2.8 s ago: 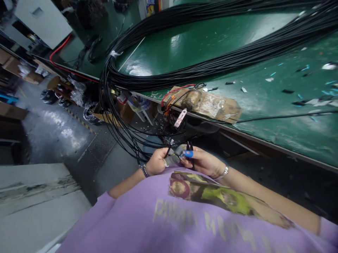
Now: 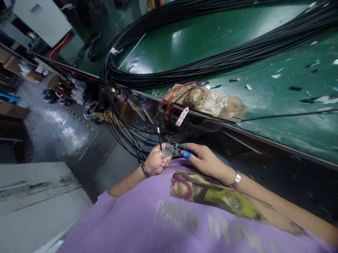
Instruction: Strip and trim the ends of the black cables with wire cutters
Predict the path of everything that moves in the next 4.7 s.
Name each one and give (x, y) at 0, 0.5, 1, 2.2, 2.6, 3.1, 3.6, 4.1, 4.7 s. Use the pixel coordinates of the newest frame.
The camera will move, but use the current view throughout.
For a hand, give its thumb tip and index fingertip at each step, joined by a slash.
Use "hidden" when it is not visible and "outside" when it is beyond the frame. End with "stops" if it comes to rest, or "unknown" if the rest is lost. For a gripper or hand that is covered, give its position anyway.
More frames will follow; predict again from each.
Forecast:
black cable with white tip: (161, 144) (161, 145) (162, 147) (161, 146) (169, 147) (168, 144) (166, 146) stops
left hand: (175, 151)/(170, 151) (175, 150)/(171, 152) (176, 154)/(172, 155) (176, 151)/(170, 154) (180, 153)/(175, 156) (180, 154)/(173, 156) (179, 151)/(173, 154) (178, 150)/(171, 155) (180, 157)/(173, 159)
right hand: (181, 151)/(177, 153) (180, 152)/(179, 156) (178, 157)/(184, 155) (185, 155)/(182, 155) (178, 148)/(184, 153) (181, 146)/(187, 152) (180, 147)/(187, 150) (176, 154)/(182, 151) (181, 150)/(185, 154)

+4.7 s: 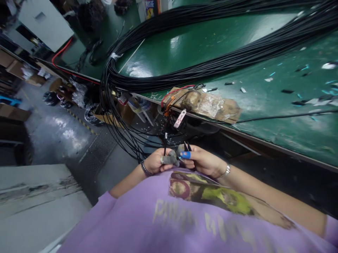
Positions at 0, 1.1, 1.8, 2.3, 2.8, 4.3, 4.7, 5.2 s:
small wire cutters: (183, 156) (184, 152) (184, 152) (183, 151) (182, 153) (184, 157) (182, 151) (183, 148)
left hand: (178, 158)/(172, 160) (179, 156)/(174, 157) (185, 157)/(175, 158) (176, 155)/(168, 156) (178, 154)/(171, 158) (180, 157)/(174, 158) (181, 153)/(176, 155) (180, 151)/(173, 154)
right hand: (179, 151)/(184, 155) (179, 147)/(187, 152) (181, 149)/(188, 151) (180, 148)/(185, 151) (177, 149)/(183, 153) (180, 151)/(185, 155) (178, 151)/(184, 152) (180, 145)/(183, 147)

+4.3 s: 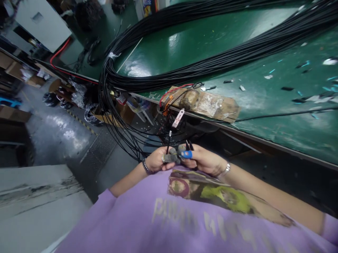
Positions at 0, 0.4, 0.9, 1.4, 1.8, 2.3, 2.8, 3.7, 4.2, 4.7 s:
black cable with white tip: (168, 146) (168, 145) (167, 145) (167, 147) (160, 147) (164, 148) stops
small wire cutters: (183, 156) (181, 150) (182, 148) (183, 149) (180, 151) (178, 151) (178, 150) (181, 151) (179, 155) (179, 155)
left hand: (179, 156)/(173, 157) (180, 152)/(175, 154) (179, 150)/(172, 153) (177, 157)/(173, 160) (169, 158)/(163, 156) (174, 158)/(169, 158) (177, 157)/(171, 160) (173, 158)/(168, 158) (177, 157)/(169, 159) (178, 154)/(169, 158)
right hand: (179, 150)/(184, 154) (177, 150)/(183, 152) (179, 144)/(182, 146) (182, 145)/(189, 147) (178, 148)/(181, 151) (174, 149)/(180, 152) (180, 150)/(182, 151) (178, 147)/(182, 148) (185, 160)/(188, 159) (184, 156)/(185, 157)

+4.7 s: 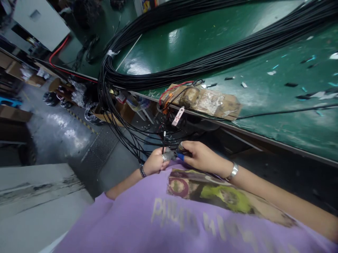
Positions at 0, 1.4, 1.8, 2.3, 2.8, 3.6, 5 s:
small wire cutters: (179, 154) (193, 144) (182, 149) (181, 149) (179, 152) (178, 152) (182, 149)
right hand: (184, 154)/(185, 155) (186, 138)/(194, 143) (179, 147)/(183, 148) (176, 148)/(182, 152) (189, 153)/(184, 153) (185, 154)/(182, 155) (182, 148)/(184, 151)

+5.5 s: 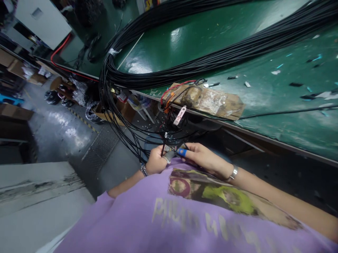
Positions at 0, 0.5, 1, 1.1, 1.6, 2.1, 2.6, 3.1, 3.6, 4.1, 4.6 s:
left hand: (183, 154)/(171, 155) (182, 157)/(171, 157) (179, 155)/(171, 155) (179, 155)/(170, 155) (176, 149)/(171, 154) (174, 147)/(169, 150) (174, 149)/(170, 150) (173, 151)/(170, 152) (170, 151)/(168, 151) (175, 150)/(170, 151) (177, 152)/(172, 155)
right hand: (175, 154)/(181, 157) (189, 159)/(185, 161) (192, 155)/(189, 157) (188, 152)/(188, 154) (179, 145)/(187, 151) (179, 154)/(175, 155) (175, 152)/(171, 156) (175, 154)/(179, 160) (175, 155)/(179, 155) (175, 149)/(178, 149) (176, 151)/(181, 154)

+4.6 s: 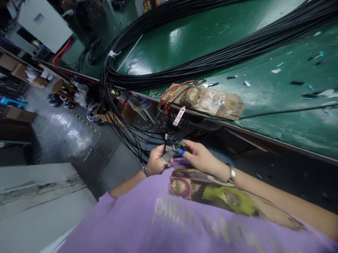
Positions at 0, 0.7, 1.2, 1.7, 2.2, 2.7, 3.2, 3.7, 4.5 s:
small wire cutters: (178, 150) (180, 151) (180, 153) (181, 152) (181, 152) (181, 152) (180, 152) (184, 147) (189, 148)
left hand: (178, 152)/(173, 155) (182, 156)/(174, 157) (180, 155)/(174, 156) (182, 155)/(171, 156) (184, 156)/(174, 156) (180, 152)/(174, 154) (180, 153)/(173, 155) (182, 150)/(172, 154) (179, 154)/(170, 155)
right hand: (176, 151)/(181, 154) (183, 151)/(183, 152) (186, 156)/(184, 157) (189, 155)/(186, 157) (178, 155)/(184, 156) (188, 153)/(184, 153) (190, 154)/(185, 154) (181, 142)/(188, 148) (190, 144)/(197, 148)

